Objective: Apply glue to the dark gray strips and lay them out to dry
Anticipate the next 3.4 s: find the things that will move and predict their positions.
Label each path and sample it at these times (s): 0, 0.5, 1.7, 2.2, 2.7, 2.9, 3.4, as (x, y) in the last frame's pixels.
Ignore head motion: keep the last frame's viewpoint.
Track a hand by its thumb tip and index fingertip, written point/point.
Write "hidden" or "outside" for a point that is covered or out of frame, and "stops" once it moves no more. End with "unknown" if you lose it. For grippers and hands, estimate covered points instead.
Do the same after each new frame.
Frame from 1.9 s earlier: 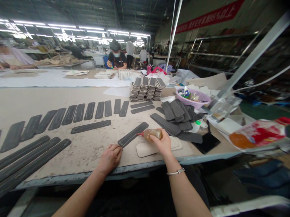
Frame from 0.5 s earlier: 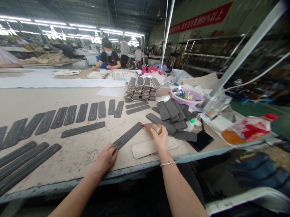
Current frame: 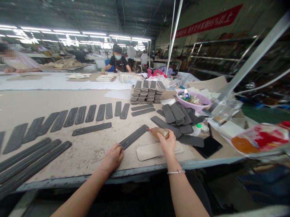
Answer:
glue squeeze bottle with red nozzle: (159, 133) (160, 132) (157, 132) (158, 131) (160, 130) (170, 128) (191, 126)
dark gray strip: (134, 137) (117, 139) (99, 136) (97, 136) stops
left hand: (123, 150)/(124, 151) (99, 150)/(100, 151) (84, 145)/(88, 143) (82, 144)/(84, 145) (95, 137)/(96, 136) (125, 136)/(128, 134) (164, 128)/(162, 128)

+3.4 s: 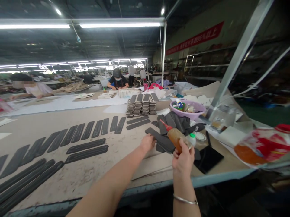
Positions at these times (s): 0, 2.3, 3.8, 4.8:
glue squeeze bottle with red nozzle: (177, 138) (173, 139) (152, 144) (132, 153)
dark gray strip: hidden hidden (125, 151) (113, 157)
right hand: (181, 140)/(186, 143) (175, 139)/(180, 142) (152, 145)/(158, 143) (133, 155)/(140, 148)

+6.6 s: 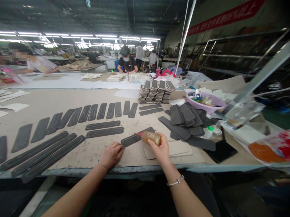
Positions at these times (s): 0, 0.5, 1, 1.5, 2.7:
glue squeeze bottle with red nozzle: (150, 138) (139, 144) (148, 144) (164, 135) (164, 132)
right hand: (151, 141)/(156, 134) (140, 148)/(144, 139) (149, 146)/(153, 139) (164, 137)/(170, 133) (165, 134)/(171, 130)

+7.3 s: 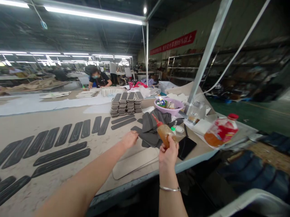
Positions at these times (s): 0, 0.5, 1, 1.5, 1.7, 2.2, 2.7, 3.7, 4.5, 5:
glue squeeze bottle with red nozzle: (166, 134) (161, 133) (153, 134) (114, 156) (106, 160) (93, 167) (117, 156) (94, 167) (120, 158) (115, 158)
dark gray strip: (145, 135) (146, 136) (120, 139) (93, 163) (93, 160) stops
left hand: (136, 138)/(139, 138) (137, 134)/(137, 136) (111, 144)/(111, 146) (82, 175)/(86, 171) (78, 178)/(82, 175) stops
right hand: (170, 136)/(172, 140) (164, 134)/(167, 137) (155, 135)/(159, 136) (115, 158)/(123, 148) (107, 164)/(114, 153) (95, 172)/(100, 160) (117, 158)/(122, 150) (95, 171)/(101, 159) (120, 160)/(126, 152) (115, 161)/(122, 151)

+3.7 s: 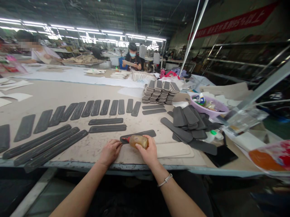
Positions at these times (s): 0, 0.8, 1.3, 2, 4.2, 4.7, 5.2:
glue squeeze bottle with red nozzle: (138, 142) (159, 142) (155, 140) (170, 135) hidden (173, 135) (204, 133)
dark gray strip: (138, 135) (138, 135) (138, 135) (139, 136) outside outside hidden
left hand: (121, 145)/(122, 145) (122, 145)/(122, 145) (122, 145)/(122, 144) (122, 144)/(122, 145) outside unknown
right hand: (139, 145)/(143, 137) (159, 144)/(164, 138) (156, 143)/(162, 136) (170, 136)/(176, 133) unknown

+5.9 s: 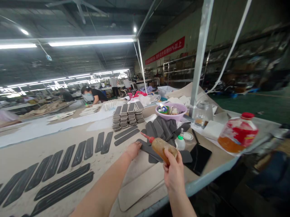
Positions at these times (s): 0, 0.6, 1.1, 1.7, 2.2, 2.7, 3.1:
glue squeeze bottle with red nozzle: (164, 149) (164, 150) (136, 165) (115, 188) (124, 181) (141, 164) (128, 172)
dark gray strip: (150, 150) (139, 148) (111, 180) (107, 184) stops
left hand: (139, 149)/(142, 147) (129, 152)/(129, 153) (103, 199)/(107, 192) (96, 205)/(101, 201) stops
right hand: (167, 150)/(172, 148) (165, 150)/(170, 149) (138, 166)/(146, 158) (116, 193)/(121, 177) (123, 185)/(127, 172) (140, 166)/(146, 158) (128, 176)/(135, 164)

